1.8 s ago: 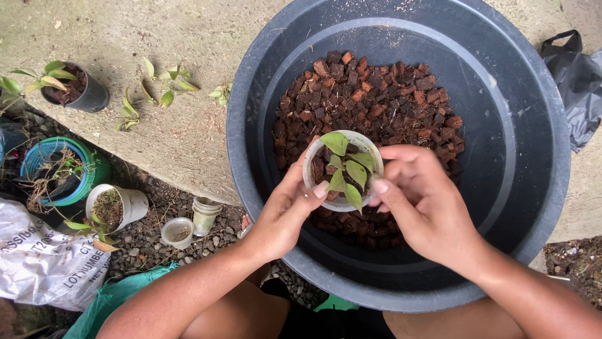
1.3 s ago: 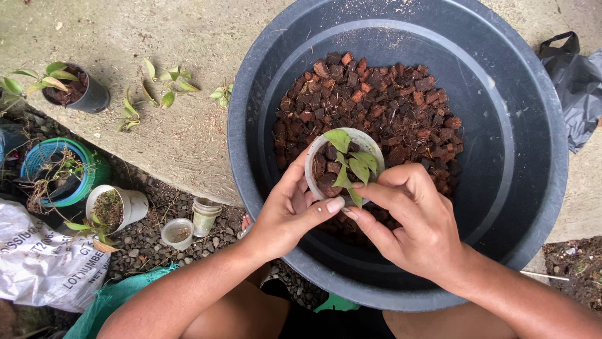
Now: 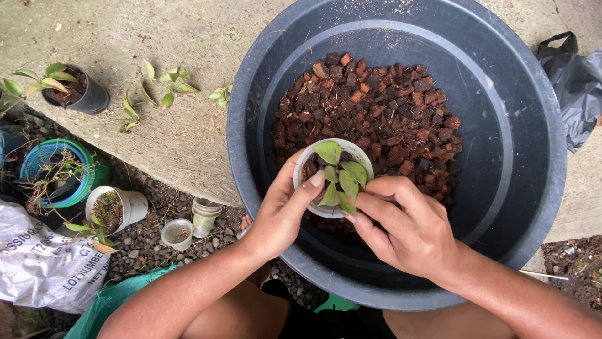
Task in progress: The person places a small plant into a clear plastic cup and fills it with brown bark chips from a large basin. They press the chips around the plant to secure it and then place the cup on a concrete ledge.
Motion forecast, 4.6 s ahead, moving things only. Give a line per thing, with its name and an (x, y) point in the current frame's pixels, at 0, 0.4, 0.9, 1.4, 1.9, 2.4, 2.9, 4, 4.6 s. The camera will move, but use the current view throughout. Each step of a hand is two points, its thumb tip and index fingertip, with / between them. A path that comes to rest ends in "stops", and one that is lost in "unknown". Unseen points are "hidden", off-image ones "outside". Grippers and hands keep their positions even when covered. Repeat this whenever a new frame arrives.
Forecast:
clear plastic cup with small green plant: (333, 178) (332, 175) (331, 173) (327, 167) (334, 174) (326, 168) (338, 178) (337, 175) (337, 162)
left hand: (318, 176)/(324, 150) (315, 175)/(321, 149) (308, 168)/(323, 147) (306, 167)/(318, 142) (312, 172)/(326, 149) (305, 171)/(320, 147) (321, 177)/(330, 155) (306, 167)/(324, 146) (311, 167)/(321, 148)
right hand: (347, 214)/(356, 195) (385, 175)/(385, 163) (374, 189)/(375, 182) (369, 187)/(366, 183) (371, 183)/(373, 185) (371, 172)/(366, 157) (366, 201)/(375, 189) (376, 187)/(375, 183) (370, 183)/(372, 185)

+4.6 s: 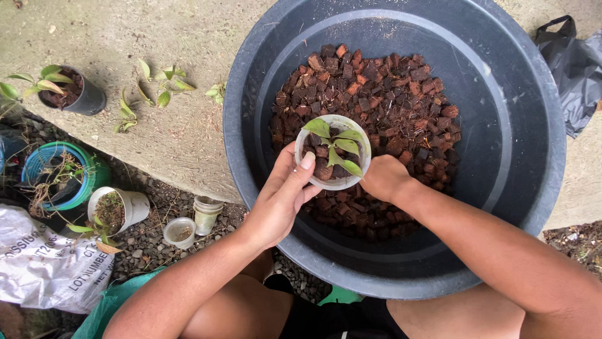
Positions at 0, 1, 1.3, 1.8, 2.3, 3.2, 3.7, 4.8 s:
clear plastic cup with small green plant: (332, 153) (333, 147) (346, 157) (345, 162) (341, 178) (333, 168) stops
small dark bark chip: hidden (377, 184) (356, 193) hidden hidden hidden hidden hidden
left hand: (306, 158)/(316, 139) (312, 164)/(308, 134) (322, 173)/(322, 136) (313, 168)/(324, 140) (314, 172)/(328, 151) (304, 162)/(318, 142) stops
right hand: (368, 175)/(371, 177) (373, 196)/(385, 176) (354, 203)/(368, 184) (409, 162)/(412, 152) (361, 186)/(359, 179) (365, 192)/(361, 183) (346, 189)/(343, 168) (354, 178)/(348, 168)

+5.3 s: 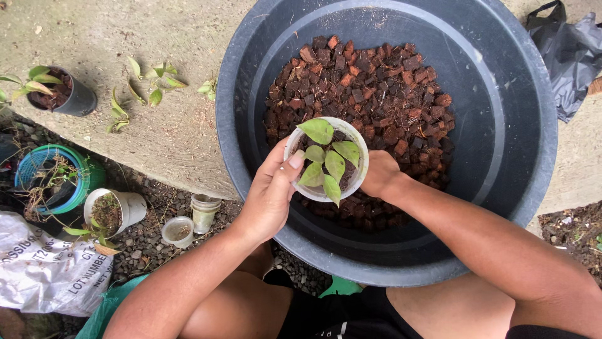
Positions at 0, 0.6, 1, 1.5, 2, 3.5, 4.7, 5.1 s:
small brown bark chip: hidden (378, 143) (372, 171) (366, 169) (364, 163) hidden hidden hidden
left hand: (297, 155)/(310, 134) (296, 152)/(312, 134) (306, 154)/(319, 138) (307, 154)/(319, 137) (310, 155)/(319, 137) (316, 167)/(311, 127) (322, 173)/(311, 125) (321, 170)/(312, 127)
right hand: (359, 173)/(357, 174) (385, 154)/(378, 140) (378, 187)/(374, 163) (376, 183)/(381, 163) (370, 177)/(374, 160) (358, 175)/(351, 141) (361, 167)/(355, 153) (360, 171)/(356, 151)

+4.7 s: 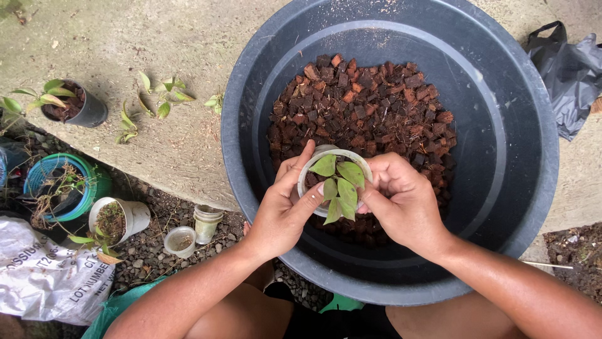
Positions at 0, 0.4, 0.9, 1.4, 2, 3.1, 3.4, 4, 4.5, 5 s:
clear plastic cup with small green plant: (335, 184) (335, 181) (349, 170) (335, 159) (346, 165) (332, 173) (336, 183) (332, 187) (332, 187) (335, 209)
left hand: (323, 189)/(313, 143) (322, 186)/(314, 144) (321, 186)/(316, 149) (318, 190)/(295, 137) (336, 208)/(311, 144) (306, 185)/(307, 145) (307, 184)/(312, 145) (311, 188)/(319, 152) (311, 187)/(319, 153) (317, 196)/(336, 171)
right hand: (361, 185)/(356, 171) (360, 189)/(357, 168) (376, 163)/(363, 151) (363, 192)/(351, 160) (343, 187)/(359, 153) (374, 193)/(361, 164) (369, 182)/(358, 165) (360, 178)/(357, 176) (360, 181)/(360, 177) (374, 188)/(373, 187)

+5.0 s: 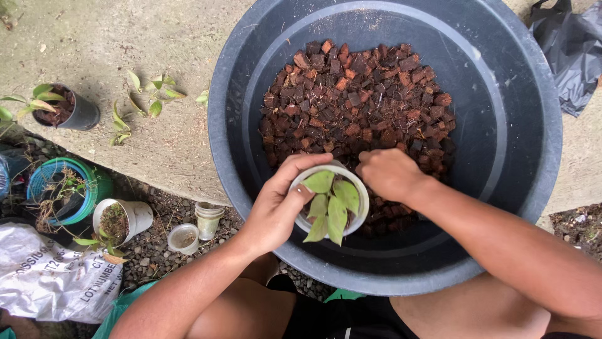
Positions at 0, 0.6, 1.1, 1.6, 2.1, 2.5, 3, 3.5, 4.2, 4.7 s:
clear plastic cup with small green plant: (328, 201) (331, 212) (321, 197) (322, 204) (334, 207) stops
flat dark brown bark chip: hidden hidden hidden hidden (381, 150) (351, 193) (347, 195) (351, 197) (347, 193) (350, 188)
left hand: (309, 189)/(328, 162) (310, 201)/(334, 171) (296, 177)/(317, 166) (305, 184)/(329, 168) (316, 189)/(334, 170) (323, 190)/(338, 171) (326, 192)/(338, 170) (328, 195)/(338, 172) (325, 190)/(338, 173) (325, 191)/(338, 172)
right hand: (370, 178)/(370, 177) (367, 176)/(365, 164) (371, 186)/(371, 183) (371, 177)/(373, 169) (398, 160)/(387, 142) (368, 209)/(370, 191) (359, 214)/(357, 195) (363, 209)/(367, 200) (357, 201)/(358, 189) (361, 191)/(358, 181)

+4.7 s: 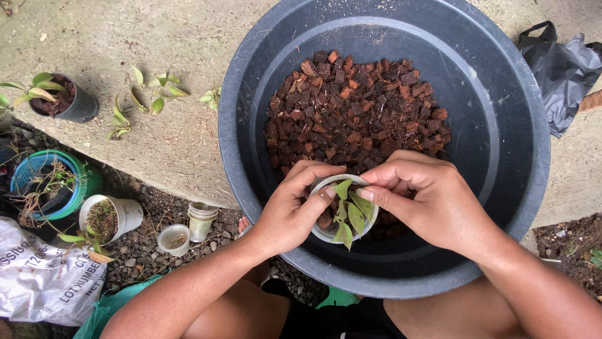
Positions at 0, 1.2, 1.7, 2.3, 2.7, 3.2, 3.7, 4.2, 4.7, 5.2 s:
clear plastic cup with small green plant: (342, 208) (330, 186) (328, 183) (331, 183) (335, 189) (334, 191) (340, 177) (364, 192) (347, 174) (338, 167)
flat dark brown bark chip: (357, 189) (371, 204) (367, 198) (353, 188) (357, 190) (357, 192) hidden hidden hidden hidden
left hand: (331, 191)/(343, 174) (308, 170)/(329, 160) (302, 169)/(322, 155) (306, 172)/(324, 156) (312, 181)/(326, 158) (311, 184)/(324, 156) (314, 177)/(321, 148) (323, 172)/(337, 171) (315, 174)/(317, 147) (301, 168)/(314, 149)
right hand: (367, 193)/(364, 183) (392, 211)/(394, 198) (387, 209)/(381, 190) (359, 201)/(367, 188) (362, 199)/(366, 188) (369, 205)/(369, 191) (380, 175)/(366, 166) (374, 157)/(364, 156) (367, 187)/(361, 182) (354, 189)/(343, 178)

